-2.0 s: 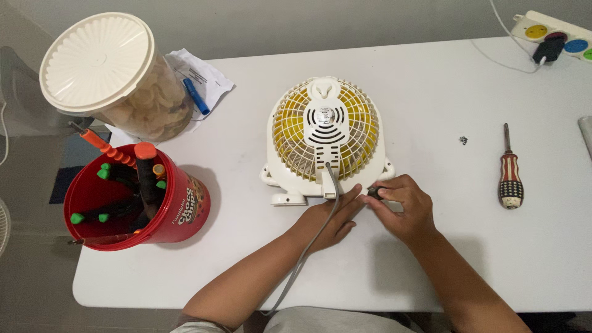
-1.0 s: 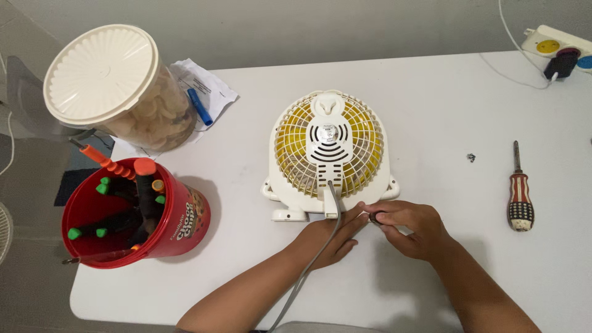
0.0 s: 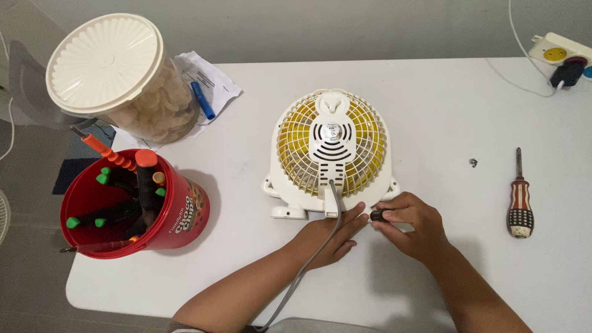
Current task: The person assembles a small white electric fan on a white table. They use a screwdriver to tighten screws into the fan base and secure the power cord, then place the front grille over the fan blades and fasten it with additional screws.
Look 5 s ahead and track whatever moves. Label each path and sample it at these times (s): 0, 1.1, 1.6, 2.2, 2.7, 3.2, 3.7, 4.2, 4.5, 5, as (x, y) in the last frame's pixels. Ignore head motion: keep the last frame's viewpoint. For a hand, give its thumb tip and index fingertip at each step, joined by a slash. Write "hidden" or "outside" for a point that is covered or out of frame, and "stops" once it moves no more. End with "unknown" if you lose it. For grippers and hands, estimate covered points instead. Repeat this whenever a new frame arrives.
small black-handled screwdriver: (377, 216) (376, 218) (378, 215) (377, 212) (374, 217) (367, 219) stops
right hand: (373, 225)/(387, 212) (380, 222)/(385, 217) (369, 224)/(388, 216) (369, 219)/(386, 213) (376, 227)/(380, 215) (374, 235)/(373, 216) (364, 224)/(372, 204) (384, 226)/(380, 218) (362, 227)/(383, 215) (387, 228)/(379, 215)

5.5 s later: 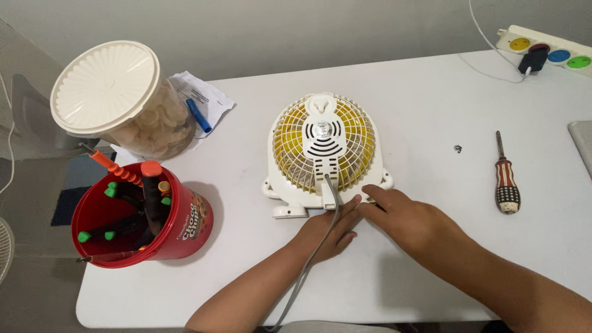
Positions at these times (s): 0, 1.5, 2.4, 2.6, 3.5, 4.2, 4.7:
right hand: (392, 225)/(366, 204) (377, 218)/(363, 212) (374, 217)/(370, 206) (364, 217)/(371, 203) (376, 216)/(382, 205) (375, 222)/(379, 209) (364, 222)/(379, 210)

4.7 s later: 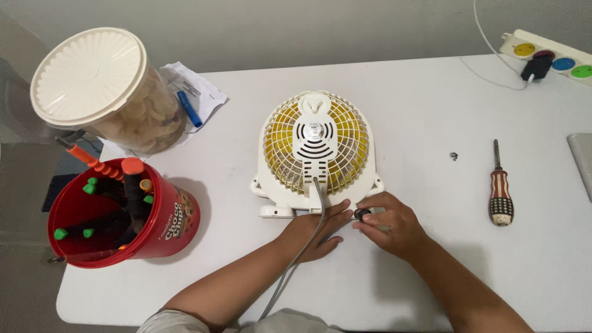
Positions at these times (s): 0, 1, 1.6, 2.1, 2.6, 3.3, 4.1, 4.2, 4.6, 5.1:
right hand: (354, 226)/(368, 215) (358, 221)/(365, 209) (366, 220)/(366, 208) (365, 220)/(364, 211) (361, 220)/(361, 210) (357, 217)/(366, 205) (361, 220)/(364, 208) (357, 221)/(363, 207) stops

